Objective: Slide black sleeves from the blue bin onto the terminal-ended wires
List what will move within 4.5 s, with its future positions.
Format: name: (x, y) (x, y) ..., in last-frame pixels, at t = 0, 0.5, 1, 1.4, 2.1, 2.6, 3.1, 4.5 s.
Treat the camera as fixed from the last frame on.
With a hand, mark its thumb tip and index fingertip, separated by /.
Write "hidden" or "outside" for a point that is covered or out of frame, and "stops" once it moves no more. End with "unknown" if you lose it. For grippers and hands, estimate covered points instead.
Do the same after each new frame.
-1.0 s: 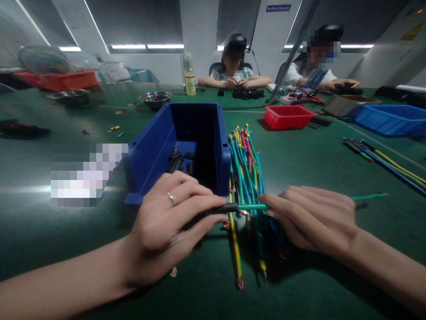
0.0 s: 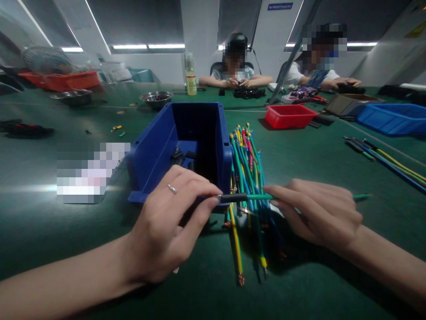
black sleeve: (233, 197) (233, 198) (235, 198) (236, 199) (234, 200) (230, 202) (232, 198) (216, 190)
left hand: (213, 199)/(220, 196) (208, 201)/(219, 206) (208, 201)/(219, 204) (210, 204)/(222, 200) (211, 205)/(220, 199) (219, 206)/(228, 202) (217, 208)/(223, 192) (190, 187)/(199, 186)
right hand: (273, 198)/(266, 193) (274, 195)/(265, 188) (274, 195)/(266, 190) (272, 192)/(267, 189) (277, 195)/(264, 193) (277, 196)/(263, 194) (275, 194)/(263, 191) (278, 191)/(279, 207)

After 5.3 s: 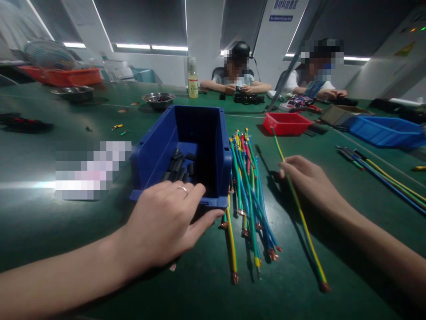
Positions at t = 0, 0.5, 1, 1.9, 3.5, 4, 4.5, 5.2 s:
green-yellow wire with ring terminal: (293, 191) (301, 203) (299, 197) (350, 189) (394, 191) (388, 190) stops
black sleeve: (272, 130) (269, 147) (271, 145) (299, 146) (343, 154) stops
blue wire with ring terminal: (261, 210) (261, 210) (261, 210) (261, 210) (261, 210) (261, 210) (279, 202) (289, 159)
left hand: (219, 209)/(200, 200) (218, 210)/(200, 210) (218, 209)/(199, 210) (219, 209)/(201, 209) (220, 208)/(202, 209) (219, 210)/(201, 211) (218, 210)/(205, 205) (209, 210)/(219, 211)
right hand: (279, 162)/(281, 169) (282, 173)/(287, 178) (283, 168)/(287, 172) (324, 170)/(331, 176) (344, 165)/(348, 174) (261, 186)/(265, 184) (272, 190)/(266, 180) (291, 163)/(289, 162)

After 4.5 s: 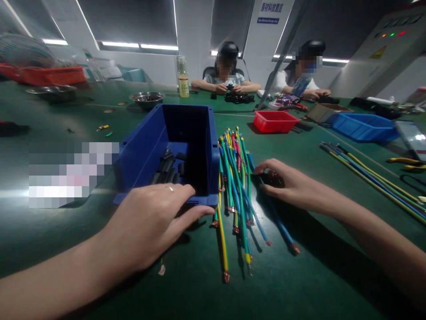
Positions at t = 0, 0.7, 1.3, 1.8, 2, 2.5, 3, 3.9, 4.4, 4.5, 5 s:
blue wire with ring terminal: (268, 197) (277, 155) (265, 181) (263, 187) (256, 194) (252, 197) (245, 201) (249, 196) (253, 197) (255, 197) (264, 194)
black sleeve: hidden (206, 194) (206, 187) (206, 188) (208, 195) (204, 198) (205, 201) (214, 198) (213, 199) (213, 197) (216, 194)
left hand: (206, 208)/(194, 205) (196, 209)/(206, 209) (197, 196)/(201, 186) (197, 197)/(202, 188) (201, 201)/(206, 193) (204, 206)/(212, 191) (207, 210)/(215, 191) (205, 206)/(210, 197) (205, 208)/(210, 199) (205, 208)/(209, 198) (201, 206)/(216, 196)
right hand: (261, 186)/(256, 177) (279, 159)/(277, 158) (268, 184)/(266, 181) (266, 189)/(265, 187) (262, 194)/(258, 192) (260, 197)/(256, 193) (260, 205)/(248, 198) (269, 199)/(256, 196) (263, 200)/(252, 195) (265, 200)/(253, 195) (261, 198)/(252, 193)

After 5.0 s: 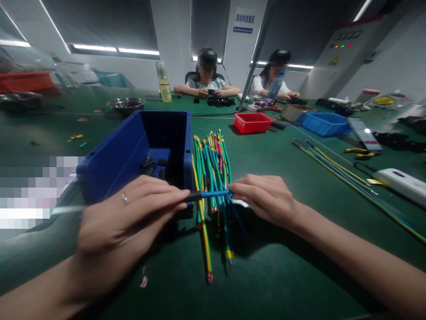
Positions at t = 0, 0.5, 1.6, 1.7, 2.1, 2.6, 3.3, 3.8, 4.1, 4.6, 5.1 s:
blue wire with ring terminal: (228, 192) (237, 192) (243, 191) (245, 189) (217, 193) (204, 197) (214, 187) (239, 177) (262, 151) (251, 165) (250, 169)
black sleeve: hidden hidden (206, 192) (206, 192) hidden hidden (200, 189) (212, 178) (253, 130) (231, 151) (236, 150)
right hand: (237, 196)/(229, 192) (238, 198)/(229, 191) (234, 198)/(230, 191) (235, 198)/(230, 191) (238, 198)/(230, 193) (239, 199)/(226, 197) (242, 189)/(233, 185) (249, 179)/(243, 176) (260, 155)/(264, 137) (255, 169)/(251, 161) (252, 173)/(248, 167)

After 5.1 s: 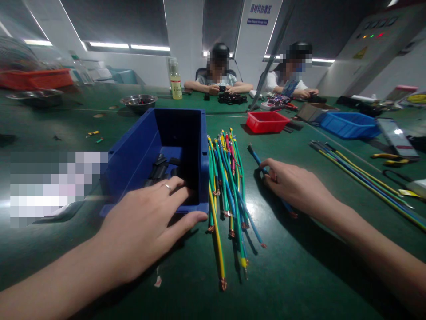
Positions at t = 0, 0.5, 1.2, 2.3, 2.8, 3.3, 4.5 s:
blue wire with ring terminal: (267, 173) (294, 163) (332, 167) (345, 169) (319, 167) stops
black sleeve: (252, 152) (270, 143) (299, 147) (315, 147) (314, 148) (314, 148) hidden
green wire with yellow-collared terminal: hidden hidden hidden hidden (243, 175) (255, 180) (267, 170)
left hand: (204, 213)/(190, 197) (202, 215)/(189, 208) (204, 218)/(188, 212) (205, 217)/(198, 202) (203, 214)/(201, 201) (188, 201)/(196, 204) (182, 190)/(186, 193)
right hand: (266, 177)/(261, 169) (293, 164)/(298, 166) (335, 168)/(339, 174) (333, 159)/(342, 165) (252, 172)/(246, 170) (254, 171)/(251, 170) (273, 174)/(268, 169)

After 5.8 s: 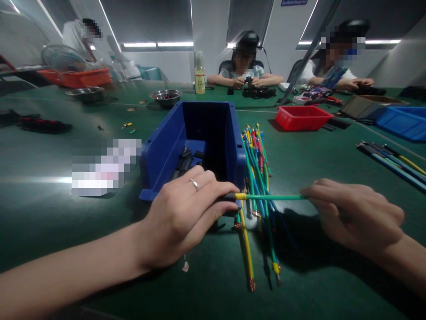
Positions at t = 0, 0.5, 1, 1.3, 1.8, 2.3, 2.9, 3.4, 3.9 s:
green wire with yellow-collared terminal: (296, 197) (297, 195) (296, 192) (300, 190) (297, 190) (285, 193) (297, 194) (295, 188) (293, 187)
black sleeve: (227, 196) (239, 192) (247, 190) (248, 189) (247, 187) (243, 191) (243, 191) (243, 189) (237, 188)
left hand: (231, 202)/(238, 193) (238, 213)/(235, 172) (222, 197)/(239, 185) (222, 193)/(233, 184) (217, 191)/(227, 191) (218, 192)/(243, 182) (221, 193)/(235, 186) (223, 190)/(227, 198) (219, 195)/(221, 199)
right hand: (312, 194)/(301, 200) (312, 192)/(298, 198) (307, 188)/(300, 192) (310, 188)/(301, 190) (299, 193)/(299, 191) (293, 198)/(283, 193) (306, 197)/(292, 190) (305, 193)/(292, 189) (296, 189)/(295, 193)

